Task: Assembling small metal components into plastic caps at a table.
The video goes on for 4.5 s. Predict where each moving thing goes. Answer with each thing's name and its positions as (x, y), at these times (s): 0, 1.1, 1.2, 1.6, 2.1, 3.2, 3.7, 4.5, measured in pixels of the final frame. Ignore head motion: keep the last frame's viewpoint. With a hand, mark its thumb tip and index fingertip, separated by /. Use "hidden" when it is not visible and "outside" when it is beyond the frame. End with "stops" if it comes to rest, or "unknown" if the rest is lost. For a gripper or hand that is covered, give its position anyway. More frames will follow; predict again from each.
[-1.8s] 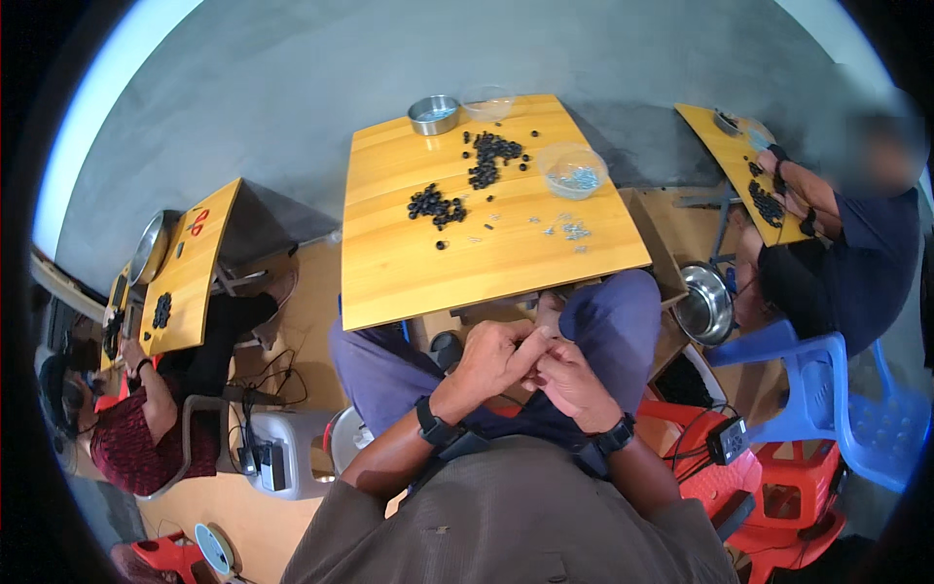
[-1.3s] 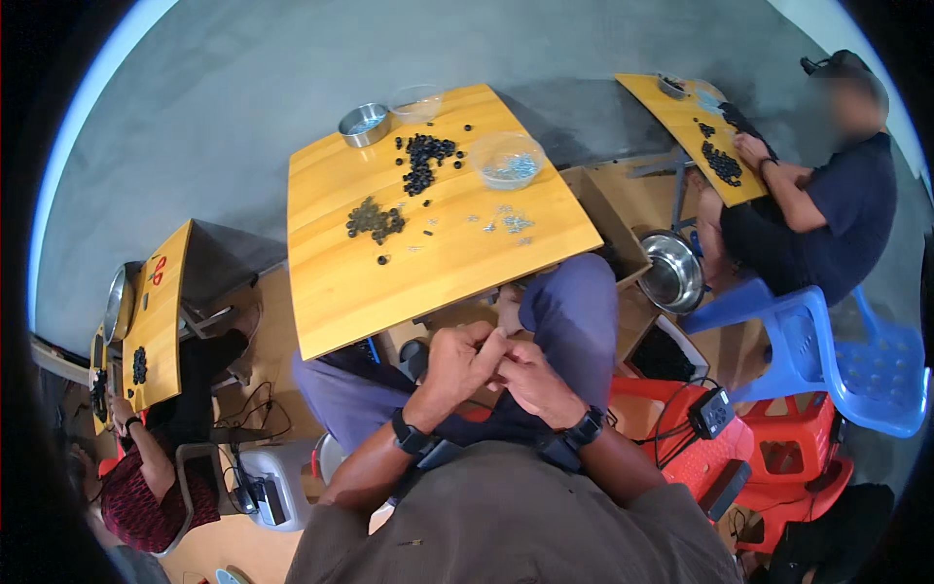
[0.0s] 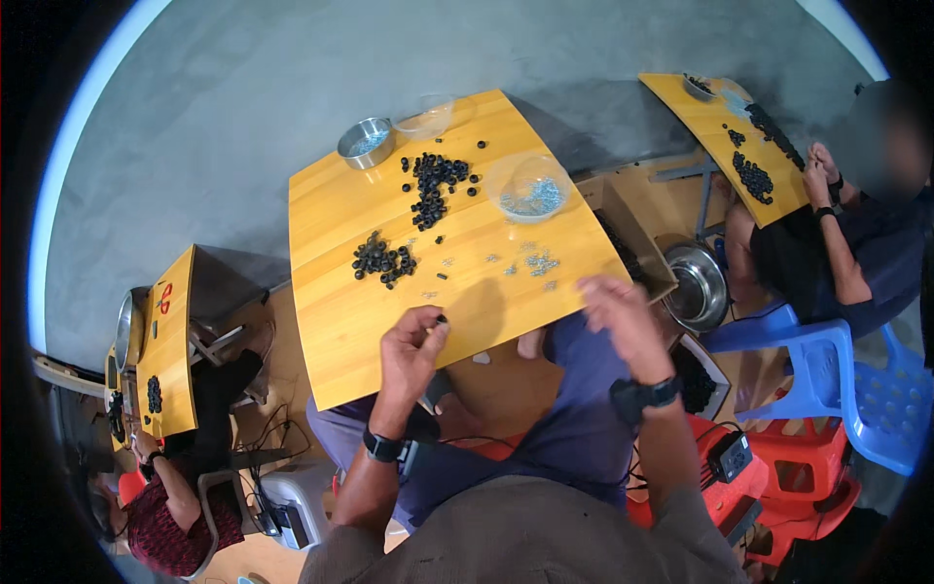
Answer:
black plastic cap: (441, 318) (590, 304) (590, 306) (576, 306) (544, 346) (565, 342) (550, 357) (505, 437)
small metal pin: hidden hidden hidden (522, 231) hidden (571, 336) (557, 350) (511, 418)
left hand: (440, 329)/(436, 317) (503, 231)/(500, 223) (504, 229)/(501, 225) (511, 251)/(510, 246) (531, 352)/(539, 341) (395, 307)/(388, 301) (402, 310)/(397, 306) (495, 445)/(498, 432)
right hand: (588, 290)/(576, 288) (595, 311)/(573, 312) (592, 313)/(570, 313) (579, 313)/(558, 312) (546, 342)/(529, 340) (581, 342)/(567, 354) (568, 355)/(555, 362) (522, 420)/(503, 418)

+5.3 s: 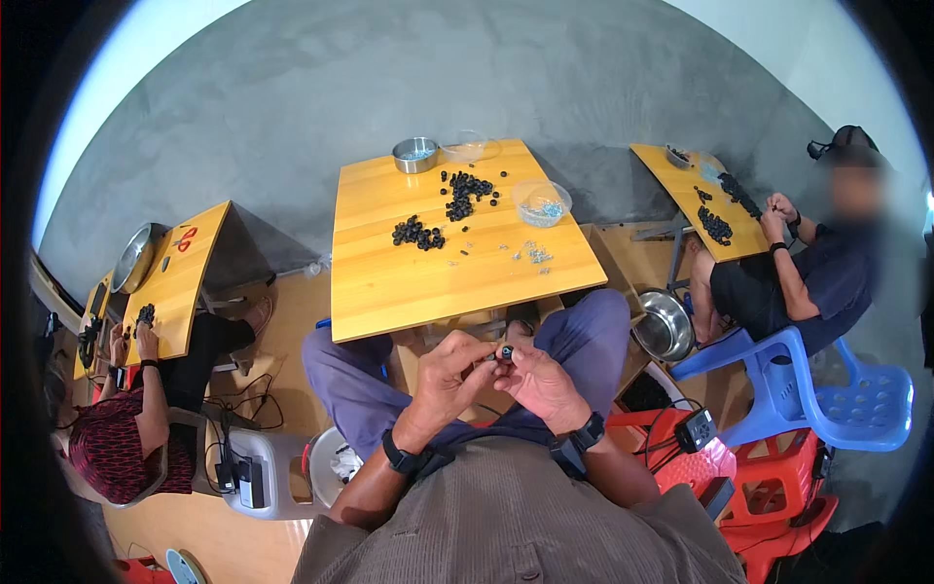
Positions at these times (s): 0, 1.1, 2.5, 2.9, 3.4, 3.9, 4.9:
left hand: (489, 367)/(492, 349) (472, 362)/(477, 349) (489, 367)/(497, 353) (497, 367)/(505, 355) (522, 333)/(513, 345) (529, 328)/(524, 343) (416, 270)/(413, 265)
right hand: (519, 354)/(500, 351) (501, 358)/(478, 358) (495, 363)/(479, 363) (501, 364)/(485, 363) (510, 352)/(502, 355) (521, 346)/(511, 347) (612, 289)/(606, 286)

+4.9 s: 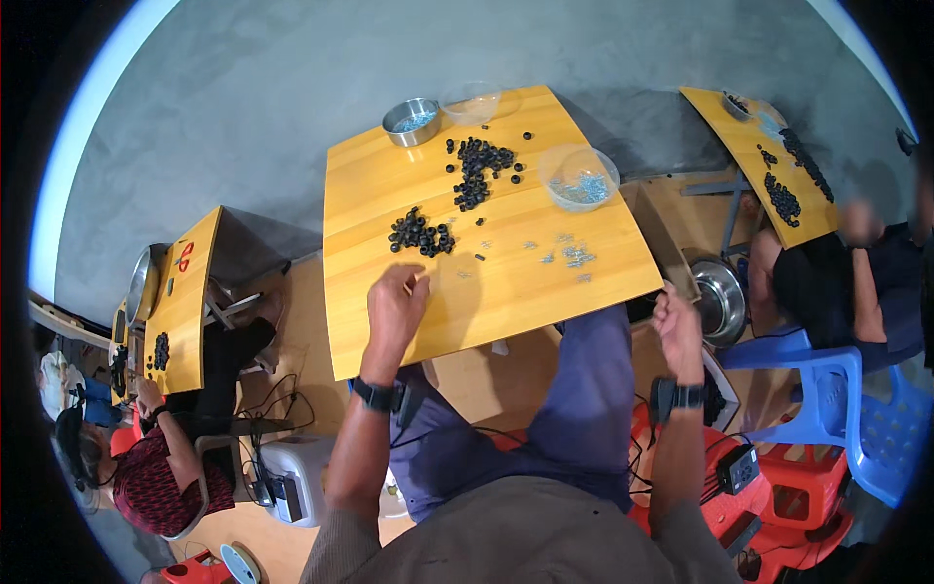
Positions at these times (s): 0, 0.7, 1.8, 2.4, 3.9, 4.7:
black plastic cap: hidden hidden (409, 281) (516, 375) (591, 343) (548, 349)
black plastic cap: hidden (423, 275) (440, 286) stops
left hand: (424, 283)/(419, 277) (429, 287)/(427, 267) (412, 292)/(407, 282) (509, 385)/(509, 371) (544, 249)/(540, 244) (531, 361)/(531, 354)
right hand: (670, 291)/(662, 283) (625, 340)/(615, 332) (596, 358)/(583, 352) (524, 376)/(514, 391) (599, 345)/(586, 348) (555, 351)/(542, 352)

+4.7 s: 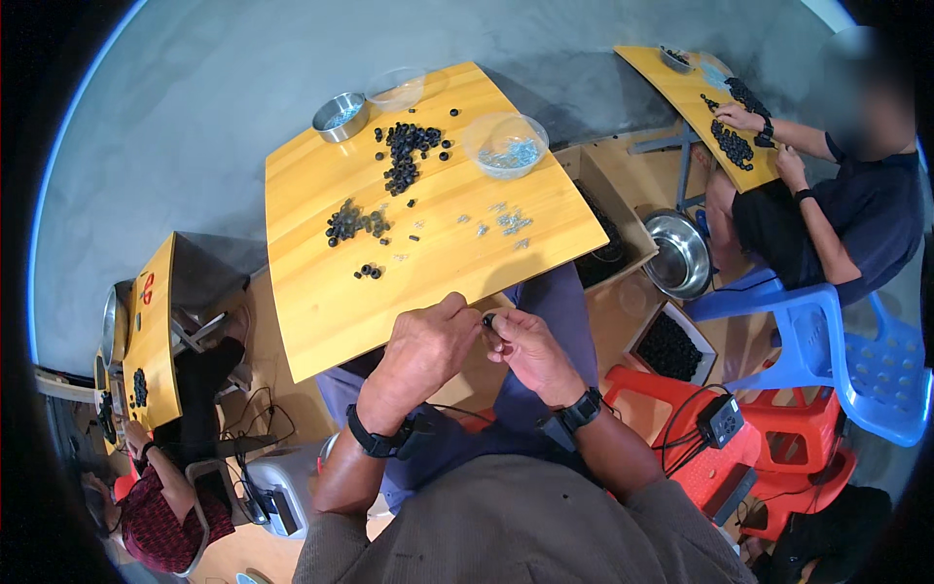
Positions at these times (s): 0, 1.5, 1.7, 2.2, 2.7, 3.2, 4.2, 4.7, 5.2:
black plastic cap: (489, 320) (453, 343) (459, 355) (474, 361) (475, 362) (469, 366) hidden hidden hidden
small black plastic insert: (358, 274) hidden (439, 361) (455, 372) (454, 377) (459, 373) hidden hidden hidden
left hand: (471, 334)/(469, 326) (424, 345)/(424, 332) (447, 367)/(447, 354) (459, 382)/(459, 362) (458, 384)/(457, 368) (462, 380)/(458, 364) (466, 381)/(468, 370) (478, 374)/(476, 364) (477, 355)/(470, 365)
right hand: (496, 321)/(483, 324) (467, 344)/(450, 347) (472, 356)/(453, 359) (488, 361)/(466, 365) (489, 361)/(464, 367) (482, 365)/(459, 367) (469, 372)/(460, 382) (478, 362)/(477, 382) (472, 366)/(474, 384)

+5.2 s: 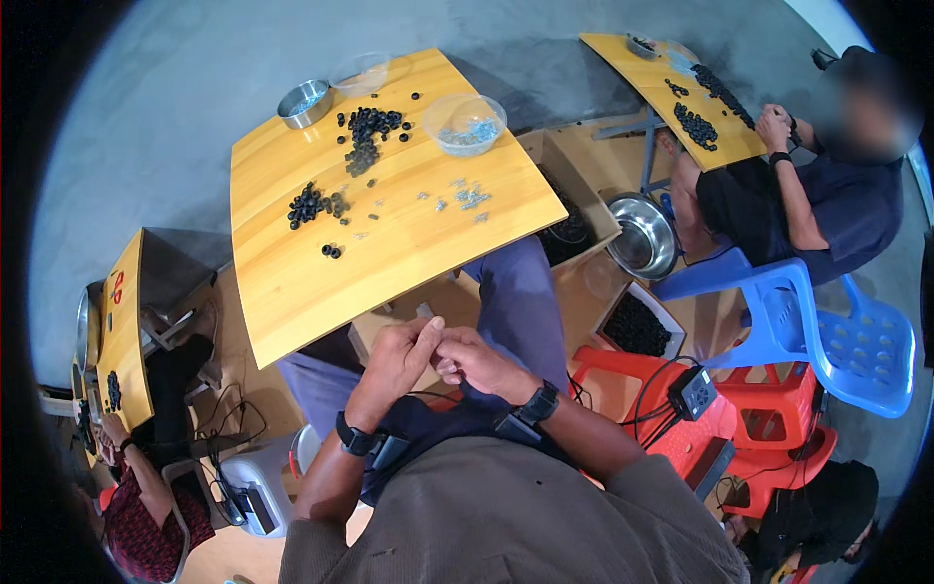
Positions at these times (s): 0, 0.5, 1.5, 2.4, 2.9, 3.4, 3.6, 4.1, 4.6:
left hand: (437, 330)/(432, 343) (428, 326)/(431, 343) (448, 338)/(445, 326) (444, 327)/(444, 344) (452, 317)/(454, 330) (457, 335)/(461, 318) (456, 336)/(454, 320) (456, 341)/(457, 325) (453, 338)/(450, 323)
right hand: (433, 342)/(436, 360) (430, 349)/(434, 365) (454, 322)/(443, 341) (440, 344)/(441, 360) (451, 337)/(447, 348) (466, 321)/(444, 333) (466, 318)/(442, 327) (457, 328)/(443, 344) (459, 324)/(442, 340)

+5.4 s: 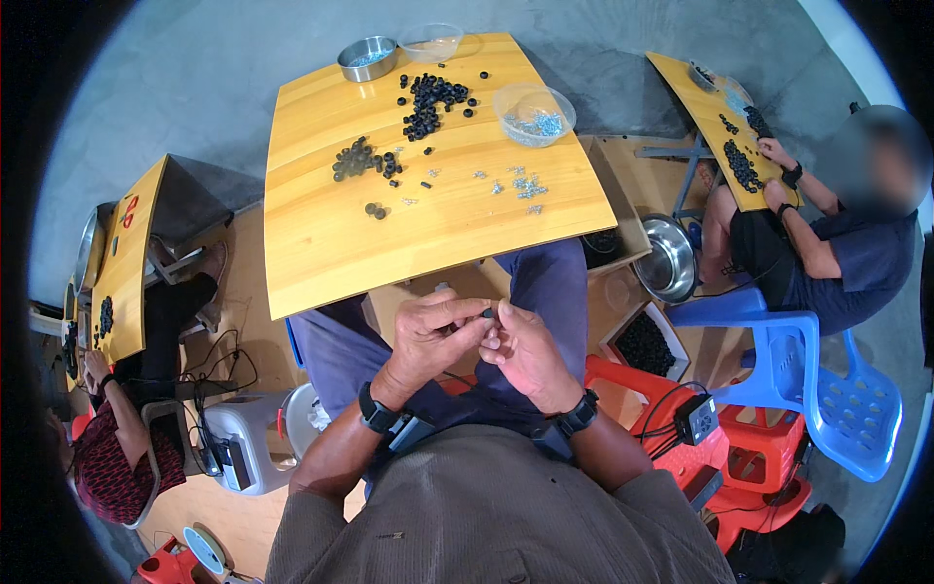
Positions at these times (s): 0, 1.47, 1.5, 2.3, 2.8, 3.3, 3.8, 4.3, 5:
black plastic cap: (381, 213) (381, 213) (381, 213) (460, 285) (488, 290) (542, 281) (534, 280) (499, 284) (494, 301)
left hand: (482, 323)/(484, 306) (409, 269)/(407, 260) (397, 256)/(395, 246) (455, 300)/(454, 284) (491, 305)/(490, 290) (496, 178)/(494, 170) (482, 170)/(483, 167) (484, 284)/(492, 275) (486, 312)/(495, 295)
right hand: (502, 306)/(482, 315) (639, 200)/(632, 206) (638, 196)/(633, 204) (470, 280)/(450, 288) (500, 289)/(485, 296) (551, 283)/(537, 281) (541, 282)/(528, 282) (511, 284)/(495, 280) (498, 301)/(479, 297)

